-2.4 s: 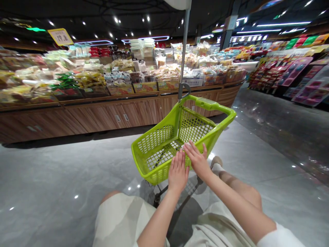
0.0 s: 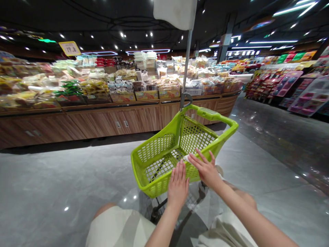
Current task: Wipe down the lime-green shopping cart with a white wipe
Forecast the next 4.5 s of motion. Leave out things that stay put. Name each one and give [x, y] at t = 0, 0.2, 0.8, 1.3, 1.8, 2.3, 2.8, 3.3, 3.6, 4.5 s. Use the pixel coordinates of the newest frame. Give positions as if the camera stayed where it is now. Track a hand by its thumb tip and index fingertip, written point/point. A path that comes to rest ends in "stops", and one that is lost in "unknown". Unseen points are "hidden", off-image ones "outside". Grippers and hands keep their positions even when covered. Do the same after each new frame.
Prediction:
lime-green shopping cart: [176, 154] [176, 152] [176, 152] [176, 153] [177, 153] [177, 154] [177, 154] [176, 154] [173, 152] [159, 153]
white wipe: [188, 158] [216, 138] [215, 139] [216, 137] [214, 140] [214, 141] [215, 140] [213, 140] [211, 137] [214, 129]
left hand: [189, 178]/[185, 163] [190, 178]/[185, 163] [190, 178]/[185, 163] [190, 178]/[185, 164] [190, 179]/[185, 164] [190, 178]/[186, 163] [191, 178]/[186, 164] [190, 178]/[184, 163] [184, 170]/[179, 158] [194, 160]/[187, 143]
right hand: [201, 168]/[188, 156] [224, 149]/[216, 137] [220, 151]/[212, 138] [225, 148]/[216, 136] [222, 151]/[213, 138] [221, 152]/[212, 139] [222, 153]/[213, 139] [222, 152]/[211, 140] [218, 148]/[210, 136] [220, 142]/[215, 127]

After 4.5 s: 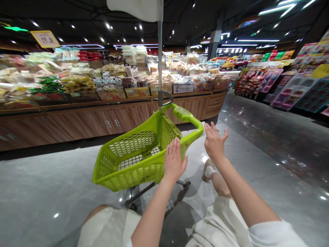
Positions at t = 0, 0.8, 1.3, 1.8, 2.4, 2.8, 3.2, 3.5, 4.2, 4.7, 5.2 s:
lime-green shopping cart: [150, 151] [152, 152] [154, 151] [154, 151] [155, 150] [157, 150] [158, 151] stops
white wipe: [204, 125] [187, 134] [183, 137] [197, 130] [185, 137] [186, 137] [195, 134] [187, 138] [190, 138] [198, 134] [210, 128]
left hand: [186, 156]/[179, 139] [188, 156]/[181, 139] [188, 156]/[182, 139] [192, 155]/[183, 138] [192, 155]/[185, 138] [193, 155]/[185, 138] [194, 156]/[186, 139] [194, 157]/[187, 140] [195, 158]/[188, 141] stops
right hand: [209, 137]/[204, 123] [197, 143]/[188, 132] [194, 145]/[184, 136] [204, 141]/[194, 130] [197, 145]/[187, 135] [200, 144]/[190, 134] [203, 143]/[193, 133] [200, 146]/[189, 136] [203, 144]/[194, 134] [207, 145]/[196, 134] [213, 141]/[206, 128]

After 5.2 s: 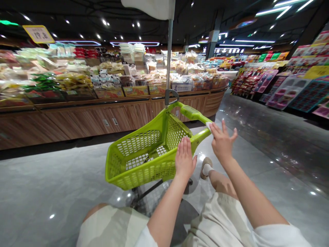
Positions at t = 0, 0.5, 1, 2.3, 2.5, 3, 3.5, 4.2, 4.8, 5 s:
lime-green shopping cart: [159, 150] [160, 150] [160, 149] [159, 149] [160, 149] [159, 150] [161, 149] [160, 147] [163, 143] [164, 140]
white wipe: [209, 126] [191, 136] [203, 128] [197, 133] [208, 125] [190, 137] [203, 129] [208, 126] [201, 148] [179, 149]
left hand: [196, 155]/[188, 138] [195, 155]/[189, 139] [196, 155]/[189, 139] [196, 155]/[189, 139] [197, 155]/[190, 139] [196, 156]/[189, 140] [197, 157]/[190, 141] [197, 155]/[191, 141] [165, 154]/[168, 147] [140, 125]/[135, 117]
right hand: [212, 139]/[205, 126] [205, 143]/[194, 132] [209, 139]/[200, 128] [208, 141]/[198, 130] [211, 138]/[202, 127] [206, 141]/[196, 132] [210, 140]/[200, 131] [217, 128]/[208, 128] [206, 151]/[195, 148] [182, 152]/[174, 147]

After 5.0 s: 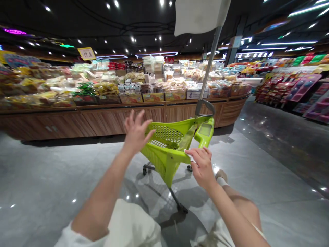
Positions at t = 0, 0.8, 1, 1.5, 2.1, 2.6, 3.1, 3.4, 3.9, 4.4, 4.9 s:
white wipe: [190, 156] [162, 149] [180, 149] [182, 159] [183, 158] [193, 150] [189, 147] [191, 149] [188, 149] [187, 149] [193, 147]
left hand: [155, 130]/[152, 122] [163, 122]/[167, 98] [170, 165]/[174, 138] [172, 172]/[173, 151] [167, 171]/[168, 152] [173, 172]/[177, 153] [174, 170]/[175, 152] [174, 171]/[174, 152] stops
right hand: [193, 160]/[185, 154] [171, 162]/[159, 150] [194, 160]/[181, 148] [189, 166]/[180, 149] [191, 167]/[180, 150] [196, 161]/[188, 145] [195, 162]/[186, 144] [197, 162]/[186, 145] [193, 163]/[185, 146] [193, 163]/[187, 145] [198, 161]/[192, 146]

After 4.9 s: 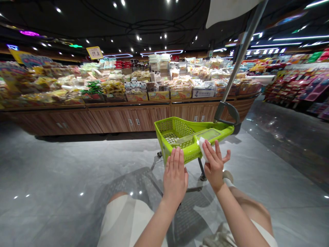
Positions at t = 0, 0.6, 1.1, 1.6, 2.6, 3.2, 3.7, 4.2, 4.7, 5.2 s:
white wipe: [203, 146] [203, 145] [195, 147] [190, 150] [186, 152] [201, 148] [204, 146] [199, 145] [186, 149] [184, 148]
right hand: [208, 161]/[202, 144] [206, 161]/[201, 142] [201, 163]/[193, 144] [198, 164]/[189, 146] [198, 167]/[188, 149] [207, 164]/[200, 146] [207, 163]/[202, 145] [204, 162]/[197, 142] [199, 164]/[187, 145] [199, 165]/[185, 148]

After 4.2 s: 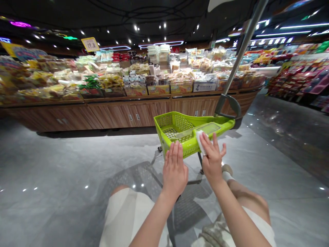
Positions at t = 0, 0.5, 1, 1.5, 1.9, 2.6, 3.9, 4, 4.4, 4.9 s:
white wipe: [200, 139] [186, 143] [185, 142] [187, 143] [189, 144] [197, 142] [199, 143] [189, 146] [193, 142] [190, 141]
right hand: [205, 156]/[197, 136] [199, 158]/[187, 139] [199, 159]/[185, 142] [202, 157]/[187, 140] [204, 159]/[190, 141] [201, 160]/[195, 141] [203, 159]/[197, 142] [197, 162]/[189, 146] [202, 160]/[191, 141] [200, 157]/[187, 141]

